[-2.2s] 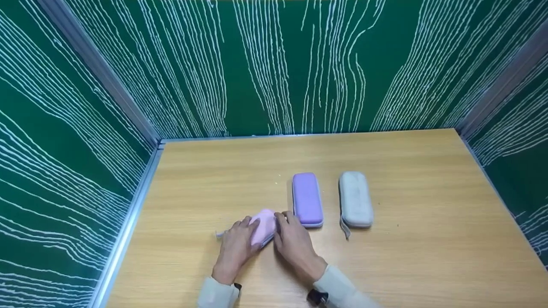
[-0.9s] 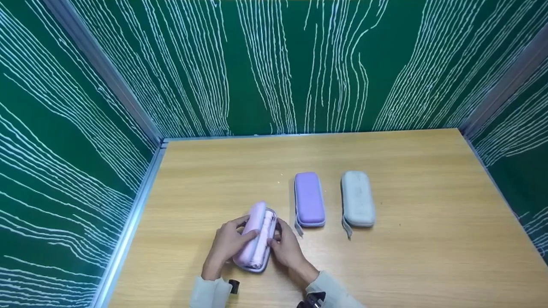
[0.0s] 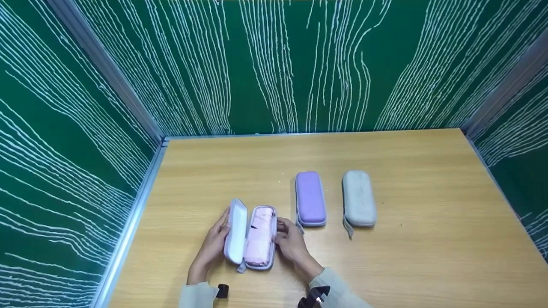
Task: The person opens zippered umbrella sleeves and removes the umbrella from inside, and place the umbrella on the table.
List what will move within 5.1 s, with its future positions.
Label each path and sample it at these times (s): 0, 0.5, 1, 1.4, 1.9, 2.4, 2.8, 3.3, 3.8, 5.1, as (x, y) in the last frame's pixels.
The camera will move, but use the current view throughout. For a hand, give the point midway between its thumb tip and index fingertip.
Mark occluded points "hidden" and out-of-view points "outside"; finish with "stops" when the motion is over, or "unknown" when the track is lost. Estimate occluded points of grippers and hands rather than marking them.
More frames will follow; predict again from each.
pink zippered umbrella case: (250, 237) (249, 236) (247, 233) (247, 232) (248, 233) (248, 232) (248, 232) (246, 231) (233, 225) (205, 212)
pink folded umbrella: (259, 236) (261, 234) (261, 234) (262, 232) (262, 232) (263, 231) (263, 230) (263, 223) (269, 212) (263, 213)
left hand: (240, 213) (240, 214) (232, 214) (231, 215) (233, 215) (234, 215) (234, 215) (233, 214) (219, 210) (192, 195)
right hand: (285, 227) (286, 226) (286, 221) (272, 230) (268, 233) (271, 230) (273, 226) (276, 222) (282, 213) (274, 215)

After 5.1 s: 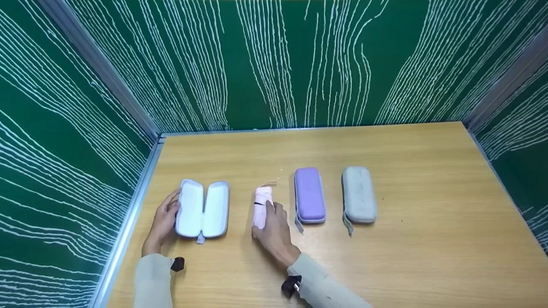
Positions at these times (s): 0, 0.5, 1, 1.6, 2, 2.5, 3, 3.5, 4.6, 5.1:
pink zippered umbrella case: (203, 210) (199, 206) (195, 203) stops
pink folded umbrella: (262, 210) (255, 206) (252, 203) (249, 201) stops
left hand: (190, 194) (187, 189) (183, 188) (183, 187) (184, 186) (181, 186) (223, 185) (294, 197) (319, 212) (319, 211)
right hand: (273, 212) (264, 209) (259, 206) (256, 204) (251, 203) (254, 205) (275, 202) (298, 213) (320, 226) (323, 226)

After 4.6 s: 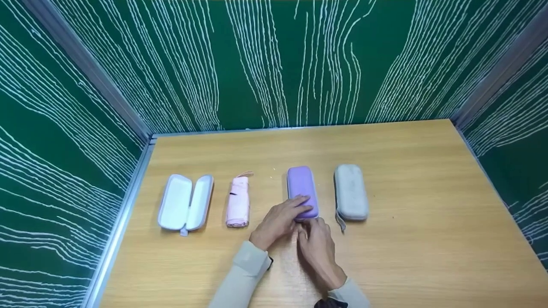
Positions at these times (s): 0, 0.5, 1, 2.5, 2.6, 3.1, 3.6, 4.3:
right hand: (313, 224) (316, 224) (318, 226) (316, 222) (317, 222) (316, 222) (319, 223) (324, 220)

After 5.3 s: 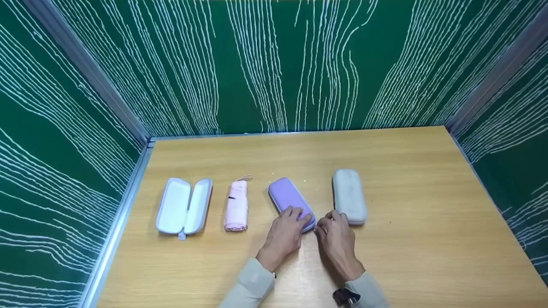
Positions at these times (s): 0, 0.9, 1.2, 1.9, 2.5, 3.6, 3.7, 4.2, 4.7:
purple zippered umbrella case: (292, 205) (293, 208) (293, 209) (294, 210) (294, 211) (293, 215) stops
right hand: (328, 226) (329, 218) (328, 216) (326, 211) (326, 207) (326, 199) (327, 198) (330, 196) (330, 195)

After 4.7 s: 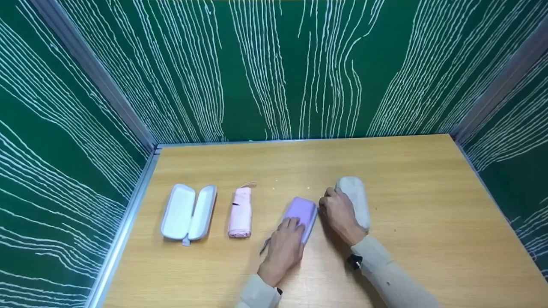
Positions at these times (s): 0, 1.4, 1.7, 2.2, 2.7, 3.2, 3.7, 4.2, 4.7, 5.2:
left hand: (313, 231) (310, 233) (309, 234) (305, 239) stops
right hand: (334, 202) (327, 200) (326, 200) (325, 201) (319, 204) (316, 206) (313, 209) (307, 213) (297, 213) (289, 213)

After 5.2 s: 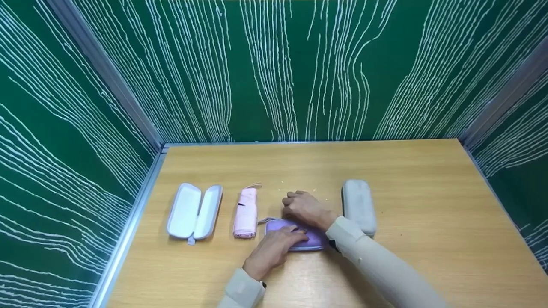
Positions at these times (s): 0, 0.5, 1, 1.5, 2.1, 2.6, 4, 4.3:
left hand: (308, 240) (306, 242) (311, 238) (310, 236) (310, 234) (310, 233) (294, 224) (290, 223)
right hand: (295, 215) (298, 215) (310, 212) (327, 220) (334, 229) stops

